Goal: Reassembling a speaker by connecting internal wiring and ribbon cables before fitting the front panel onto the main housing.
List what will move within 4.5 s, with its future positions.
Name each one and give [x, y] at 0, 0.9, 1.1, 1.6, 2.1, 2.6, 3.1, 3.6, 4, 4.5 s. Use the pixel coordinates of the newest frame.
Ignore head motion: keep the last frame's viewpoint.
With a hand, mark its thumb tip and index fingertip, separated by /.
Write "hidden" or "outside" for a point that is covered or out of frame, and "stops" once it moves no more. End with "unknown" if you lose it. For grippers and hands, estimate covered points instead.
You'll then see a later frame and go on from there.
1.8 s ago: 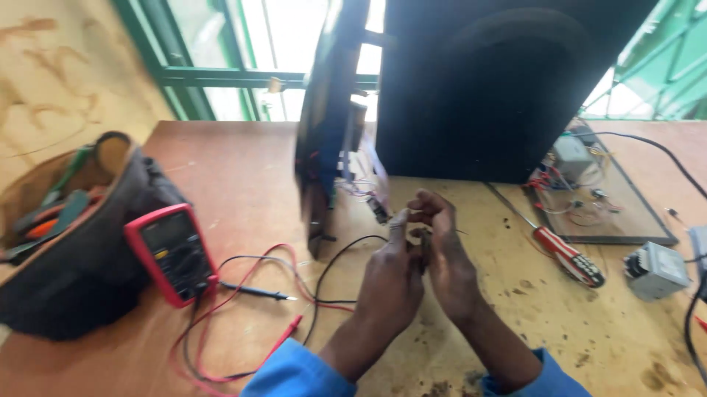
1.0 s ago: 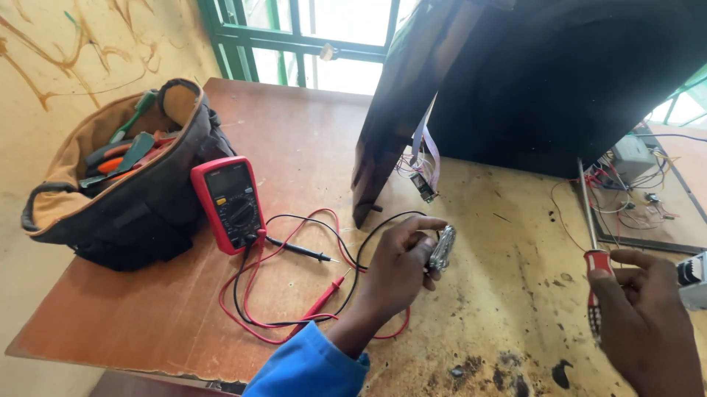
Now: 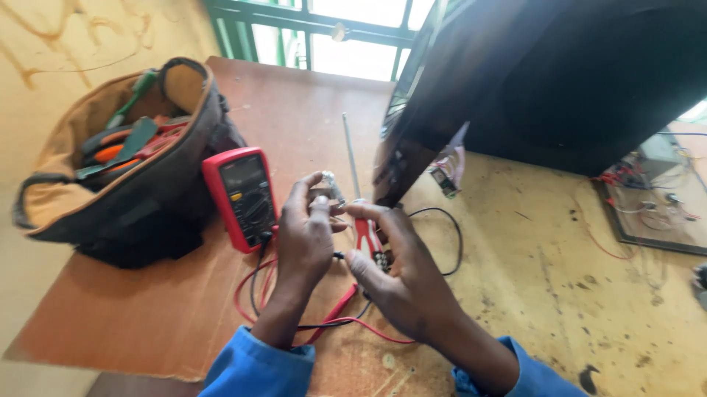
red-handled screwdriver: [362, 224] [317, 188] [235, 145] [165, 115] hidden hidden hidden hidden hidden hidden
small loose grey transformer: [701, 285] [701, 285] [701, 285] [701, 285] [701, 285] [701, 285] outside outside outside outside
brown speaker back panel with mounted electronics: [657, 198] [657, 198] [657, 198] [657, 198] [657, 198] [657, 198] [657, 198] [657, 198] [657, 198] [676, 181]
left hand: [318, 197]/[326, 175] [322, 186]/[330, 175] [267, 165]/[267, 135] [176, 128]/[181, 124] unknown
right hand: [353, 256]/[346, 210] [324, 218]/[344, 196] [271, 225]/[270, 160] [267, 275]/[258, 257] [586, 296]/[561, 298] outside outside outside outside outside

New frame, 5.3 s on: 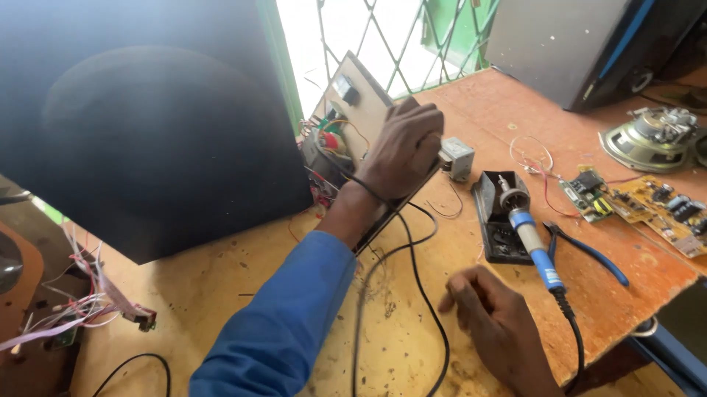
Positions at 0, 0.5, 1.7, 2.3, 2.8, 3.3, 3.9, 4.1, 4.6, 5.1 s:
small loose grey transformer: [455, 159] [466, 169] [479, 203] hidden hidden hidden hidden hidden hidden hidden
brown speaker back panel with mounted electronics: [359, 138] [341, 148] [381, 152] [384, 156] [378, 167] [382, 165] [389, 173] stops
left hand: [437, 133]/[428, 147] [364, 133]/[367, 138] [475, 162]/[460, 164] [454, 169]/[450, 157] [364, 225]/[368, 213] [363, 219]/[365, 202] [310, 234]/[293, 220] [315, 229]/[286, 212] [293, 222]/[293, 228] [309, 216]/[313, 224]
right hand: [454, 276]/[447, 305] [419, 160]/[440, 137] [390, 143]/[389, 145] [433, 118]/[422, 139] [415, 128]/[420, 129] [378, 192]/[394, 174] [409, 173]/[405, 164] [379, 136]/[375, 134] [320, 133]/[310, 135] [282, 153]/[301, 148]

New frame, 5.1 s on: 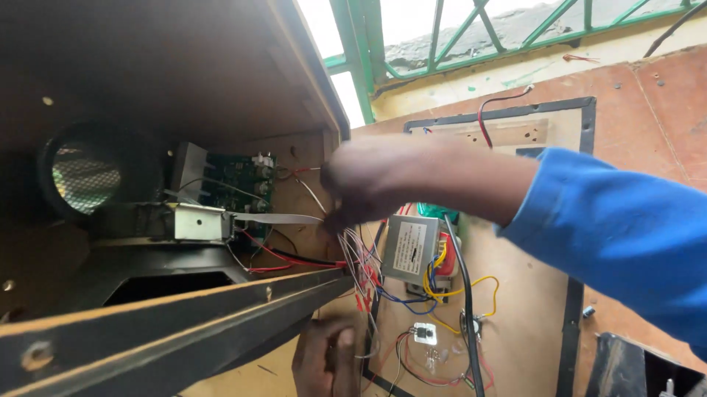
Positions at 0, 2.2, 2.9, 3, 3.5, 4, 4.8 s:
black power cord with green plug: [471, 325] [471, 325] [471, 325] [471, 325] [471, 325] [471, 325] [426, 391]
green amplifier circuit board with heatsink: [230, 187] [225, 178] [230, 179] [229, 178] [233, 168] [233, 181] hidden
right hand: [323, 233]/[356, 203] [319, 210]/[328, 212] [321, 163]/[307, 172] [321, 154]/[312, 169] [325, 168]/[298, 160] [327, 185]/[296, 179] outside

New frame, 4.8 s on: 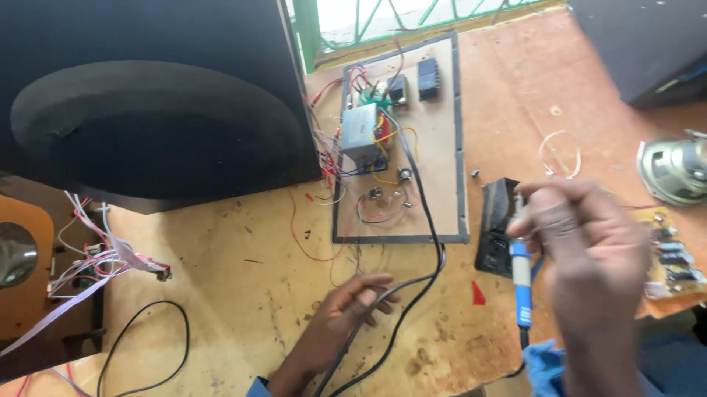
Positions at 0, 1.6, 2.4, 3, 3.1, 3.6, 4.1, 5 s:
black power cord with green plug: [381, 300] [347, 232] [142, 387] [66, 338] [85, 326] [167, 252] [208, 255] outside
glossy black speaker front panel: [39, 276] [39, 276] [39, 276] outside outside outside outside [15, 236]
left hand: [374, 297]/[393, 283] outside outside [55, 396]/outside outside outside/[38, 385] [132, 373]/[62, 360] outside
right hand: [532, 195]/[518, 190] [353, 347]/[347, 332] outside [8, 371]/[29, 357] [20, 366]/[44, 349] [123, 282]/[146, 281] [154, 271]/[171, 271] outside

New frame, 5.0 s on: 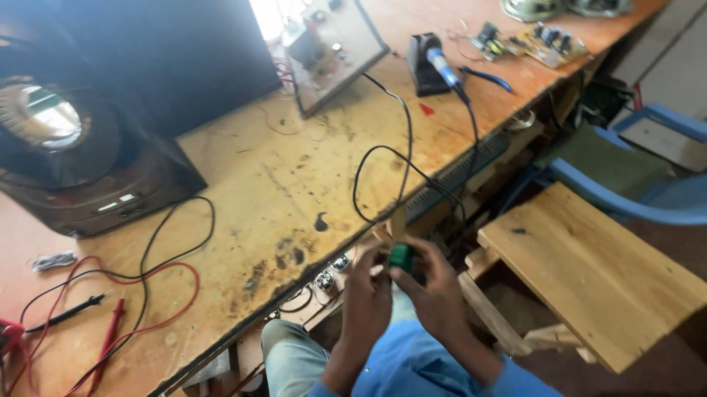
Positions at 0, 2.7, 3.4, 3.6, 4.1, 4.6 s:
black power cord with green plug: [401, 258] hidden [373, 198] [298, 174] [222, 132] [208, 139]
glossy black speaker front panel: [72, 132] [72, 132] [72, 132] [72, 132] [54, 101] [34, 106]

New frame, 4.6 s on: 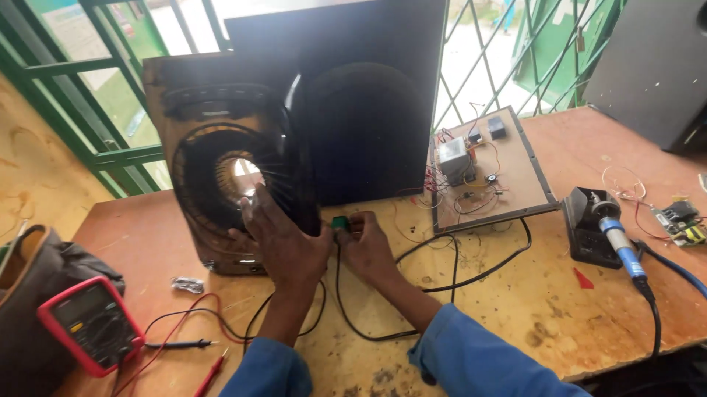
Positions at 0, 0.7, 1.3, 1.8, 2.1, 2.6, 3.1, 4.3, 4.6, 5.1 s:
black power cord with green plug: [340, 226] [332, 248] [331, 245] stops
glossy black speaker front panel: [234, 168] [232, 173] [229, 247] stops
left hand: [323, 228]/[256, 183] [290, 241]/[237, 182] [328, 215]/[319, 194] [451, 202]/[457, 193] [454, 202]/[452, 184] [446, 201]/[446, 187] [444, 200]/[445, 185] [458, 166]/[457, 173] [407, 202]/[410, 209] [351, 234]/[336, 220]
right hand: [335, 230]/[351, 221] [336, 262]/[344, 252] [497, 194]/[495, 189] [494, 197]/[496, 194] [494, 197]/[500, 193] [497, 203]/[498, 202] [488, 198]/[495, 200] [484, 179]/[481, 170] [486, 185]/[481, 176] [424, 200]/[426, 194]

